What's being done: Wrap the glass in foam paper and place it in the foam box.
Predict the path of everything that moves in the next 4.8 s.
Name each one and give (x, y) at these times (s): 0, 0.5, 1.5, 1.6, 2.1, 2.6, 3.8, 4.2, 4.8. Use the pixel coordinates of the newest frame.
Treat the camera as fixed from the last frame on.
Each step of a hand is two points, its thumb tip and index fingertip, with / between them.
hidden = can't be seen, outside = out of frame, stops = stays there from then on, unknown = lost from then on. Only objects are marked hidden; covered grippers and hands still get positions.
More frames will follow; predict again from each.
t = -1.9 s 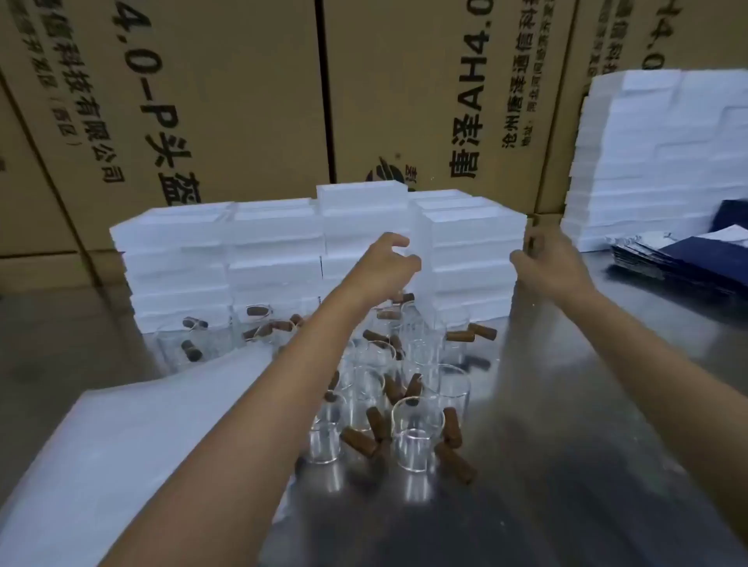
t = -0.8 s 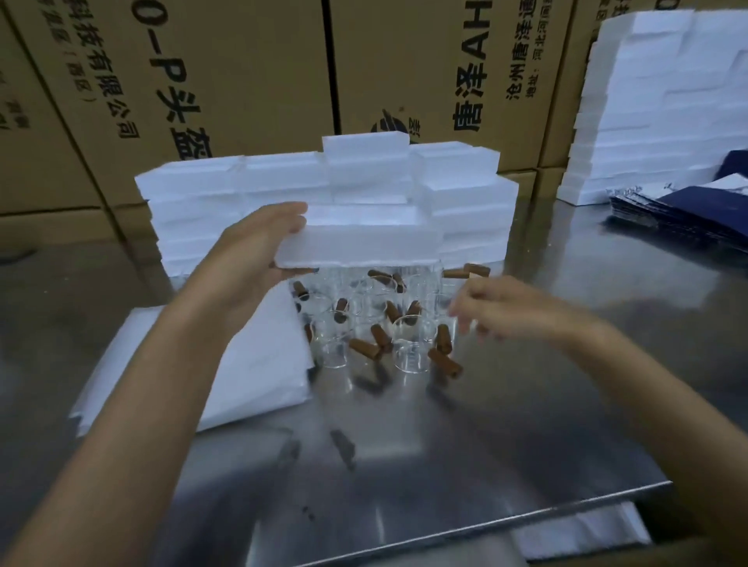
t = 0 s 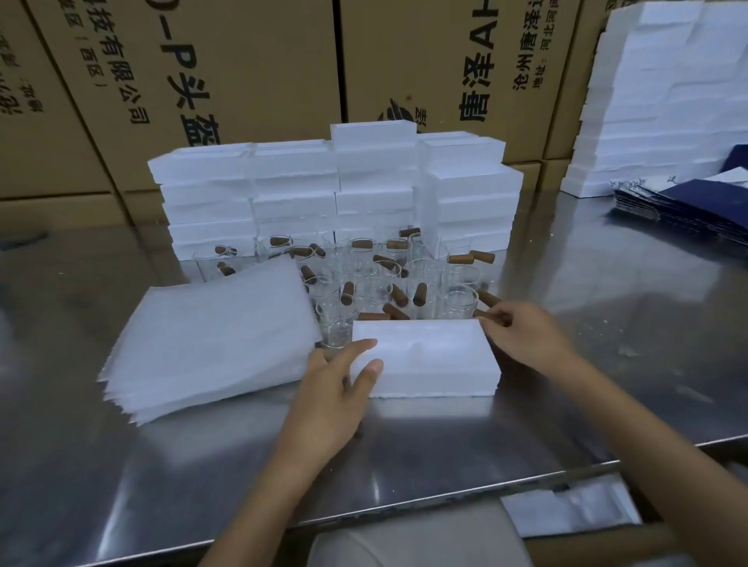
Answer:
white foam box base: (425, 358) (422, 374) stops
glass cup with wooden handle: (459, 304) (448, 264) hidden hidden (302, 233) (351, 261) (393, 337) (400, 341) (392, 339)
bubble wrap pouch: (216, 337) (222, 332) (290, 295) (282, 262) (323, 263) (412, 283) (415, 305) (410, 309) (391, 331)
left hand: (376, 356)/(382, 338) (291, 297)/(265, 299) (314, 268)/(318, 276) (320, 275)/(329, 279) (256, 232)/(268, 213) (363, 249)/(337, 237) (426, 367)/(406, 309) (399, 329)/(399, 316) (384, 324)/(397, 321)
right hand: (476, 320)/(478, 326) (468, 270)/(467, 274) (339, 276)/(333, 285) (341, 281)/(322, 287) (332, 258)/(310, 267) (372, 296)/(355, 292) (432, 326)/(454, 338) (422, 331)/(448, 336) (425, 337)/(393, 318)

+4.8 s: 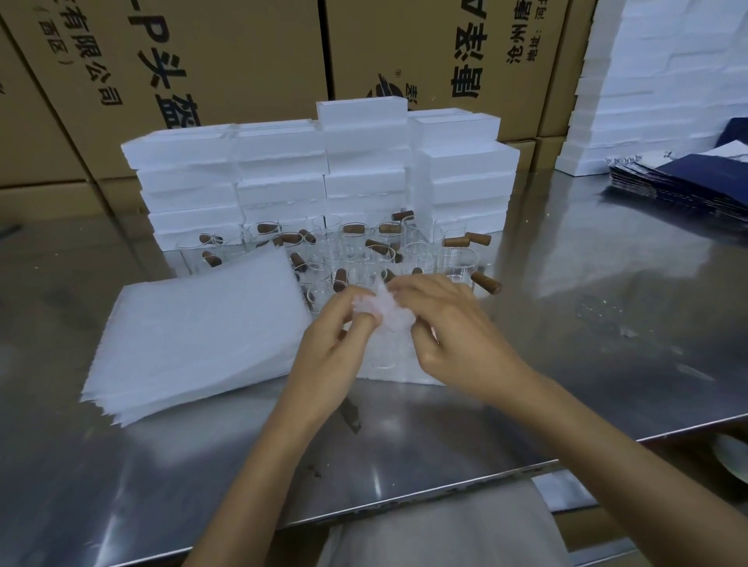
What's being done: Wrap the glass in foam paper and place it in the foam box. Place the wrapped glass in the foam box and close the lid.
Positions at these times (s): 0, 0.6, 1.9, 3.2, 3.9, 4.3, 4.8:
white foam box base: (400, 365) (400, 365) (400, 365) (400, 365) (400, 365) (421, 366) (412, 284)
glass cup with wooden handle: (388, 327) (379, 339) (406, 325) (393, 332) hidden hidden hidden
bubble wrap pouch: (387, 319) (379, 333) (412, 323) (400, 331) hidden hidden hidden
white foam box lid: (467, 158) (467, 158) (458, 162) (419, 262) (419, 312) (421, 313) (408, 222)
left hand: (379, 312)/(393, 308) (405, 349)/(386, 327) (398, 286)/(392, 301) (361, 255)/(349, 227) (368, 296)/(349, 268) (366, 302)/(347, 271) (348, 202)/(304, 191)
right hand: (422, 325)/(388, 306) (393, 310)/(389, 329) (466, 183)/(464, 144) (449, 304)/(460, 256) (462, 304)/(477, 293) (467, 306)/(474, 301) (474, 223)/(482, 220)

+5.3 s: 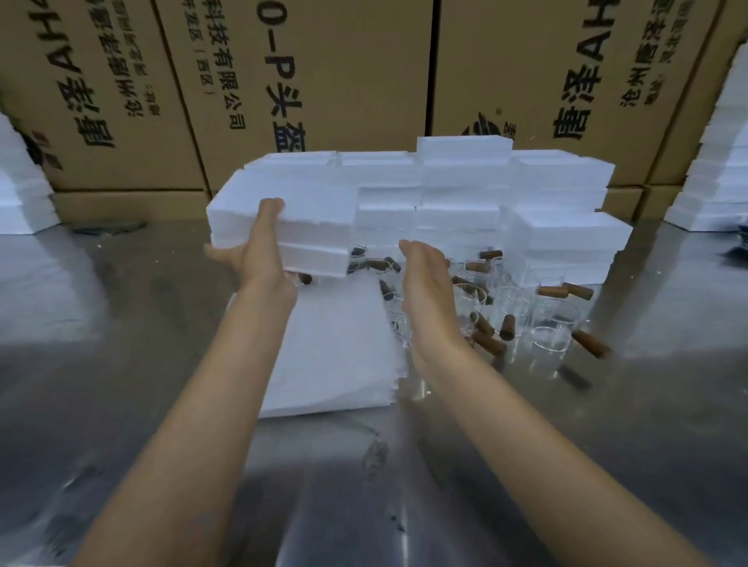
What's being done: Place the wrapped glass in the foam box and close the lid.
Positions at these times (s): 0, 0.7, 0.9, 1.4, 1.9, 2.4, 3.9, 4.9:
white foam box base: (294, 251) (216, 292) (196, 284) stops
white foam box lid: (286, 208) (210, 259) (207, 258) (186, 255) (192, 252) stops
white foam box base: (568, 231) (568, 231) (568, 231) (568, 231) (568, 231) (582, 229) (578, 424) (578, 424)
glass cup with wooden handle: (552, 327) (552, 327) (552, 327) (552, 327) (552, 327) (552, 327) (562, 296) (439, 294)
bubble wrap pouch: (327, 345) (327, 345) (327, 345) (327, 345) (327, 345) (327, 345) (327, 345) (358, 315)
left hand: (286, 202)/(225, 229) (194, 254)/(135, 268) (257, 254)/(219, 238) (263, 265)/(242, 233) (462, 247)/(462, 217) (541, 251)/(529, 215) (425, 308)/(420, 302) (358, 267)/(364, 284)
right hand: (408, 241)/(409, 234) (407, 270)/(401, 261) (415, 269)/(406, 260) (436, 270)/(427, 262) (515, 275)/(510, 258) (620, 264)/(652, 244) (579, 301)/(596, 334) (467, 294)/(480, 322)

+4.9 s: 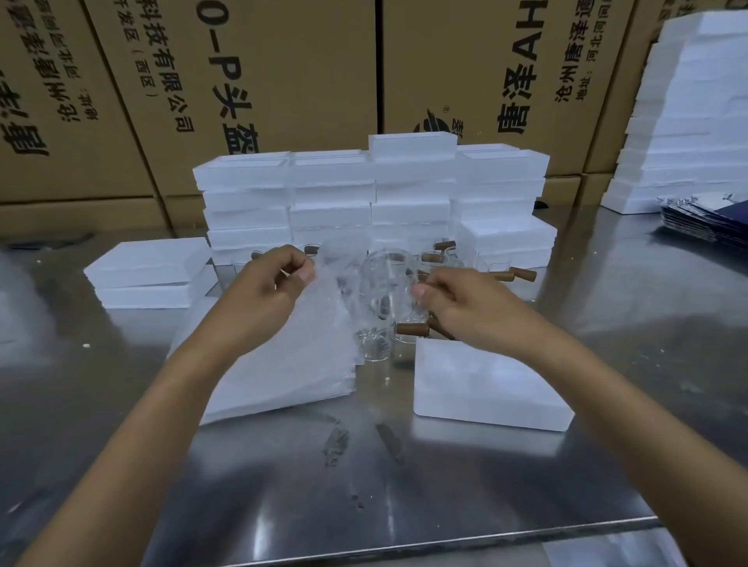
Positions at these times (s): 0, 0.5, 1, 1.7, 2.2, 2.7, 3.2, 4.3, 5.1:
glass cup with wooden handle: (389, 284) (373, 301) (381, 263) (388, 313) (392, 298) (418, 389) (424, 398) (425, 411) (454, 354)
bubble wrap pouch: (310, 310) (347, 320) (381, 275) (436, 329) (443, 277) (450, 351) (430, 358) (429, 405) (462, 353)
left hand: (308, 263)/(314, 279) (345, 273)/(352, 285) (341, 234)/(295, 186) (437, 297)/(374, 270) (408, 261)/(418, 254) (444, 420)/(430, 341) (428, 384)/(426, 354) (443, 433)/(433, 407) (461, 366)/(449, 317)
right hand: (412, 282)/(426, 307) (395, 309)/(412, 337) (420, 292)/(405, 292) (433, 349)/(412, 338) (445, 335)/(436, 302) (452, 364)/(492, 384) (442, 380)/(450, 351) (462, 411)/(441, 375) (512, 374)/(515, 334)

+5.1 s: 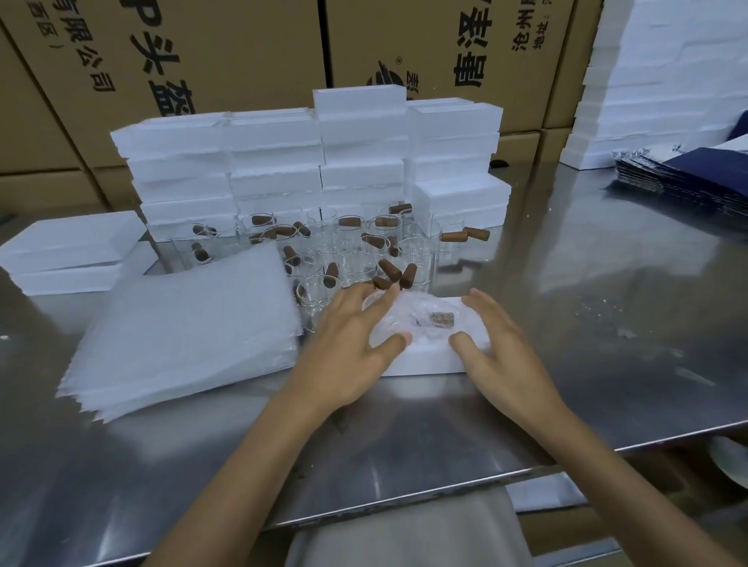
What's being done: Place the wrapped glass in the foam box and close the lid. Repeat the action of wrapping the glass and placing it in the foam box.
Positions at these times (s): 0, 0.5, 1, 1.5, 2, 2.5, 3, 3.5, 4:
white foam box base: (429, 345) (428, 345) (419, 351) (419, 351) (419, 351) (419, 351) (419, 351) (422, 354) (261, 233)
white foam box lid: (462, 193) (462, 193) (462, 193) (473, 186) (488, 170) (444, 271) (423, 303) (421, 306) (245, 170)
left hand: (405, 330)/(394, 281) (409, 321)/(398, 268) (420, 208)/(424, 192) (433, 191)/(432, 178) (422, 141)/(430, 155) (378, 257)/(368, 245) (372, 290)/(369, 278) (369, 293)/(370, 274) (213, 150)/(193, 126)
right hand: (456, 334)/(461, 294) (450, 334)/(455, 299) (495, 200)/(512, 184) (518, 186)/(510, 191) (560, 151)/(531, 167) (500, 253)/(505, 238) (462, 296)/(482, 276) (461, 302)/(460, 306) (310, 185)/(328, 175)

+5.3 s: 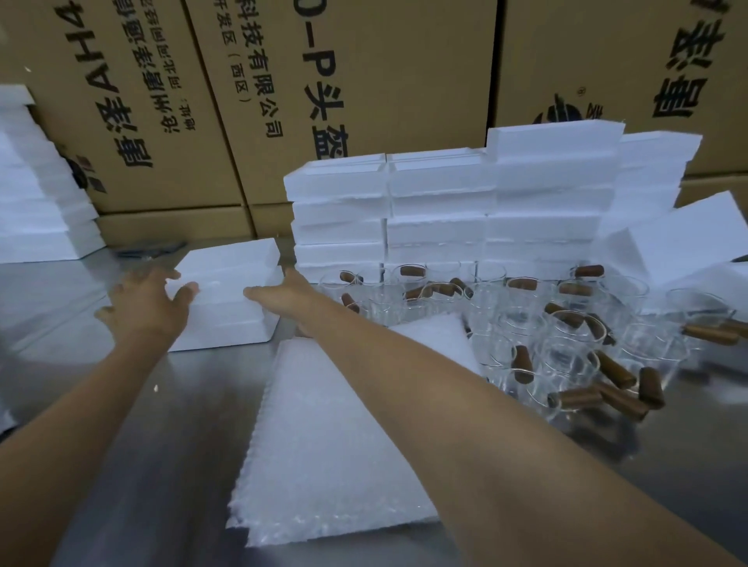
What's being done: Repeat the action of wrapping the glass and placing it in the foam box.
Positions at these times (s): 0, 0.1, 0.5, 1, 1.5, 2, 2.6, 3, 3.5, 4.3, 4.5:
white foam box base: (715, 286) (715, 286) (715, 286) (715, 286) outside outside outside outside stops
glass cup with wooden handle: (660, 360) (660, 360) (660, 360) (660, 360) (660, 360) (660, 360) (660, 360) (648, 353) (674, 330) (566, 374) (589, 308)
bubble wrap pouch: (333, 438) (333, 438) (333, 438) (333, 438) (333, 438) (333, 438) (333, 438) (377, 425) (391, 409) (524, 375) (627, 367)
left hand: (190, 283)/(173, 281) (199, 276)/(187, 269) (390, 265)/(401, 258) outside outside outside outside/(744, 501) (473, 367)/(451, 351) (443, 347)/(446, 353) (610, 358)/(661, 360) (632, 347)/(681, 335)
right hand: (251, 294)/(268, 285) (269, 287)/(284, 278) (417, 260)/(414, 242) outside outside outside (727, 375)/(715, 396) (605, 366)/(650, 395) (728, 350)/(741, 376) (597, 379)/(605, 419) (655, 401)/(657, 400)

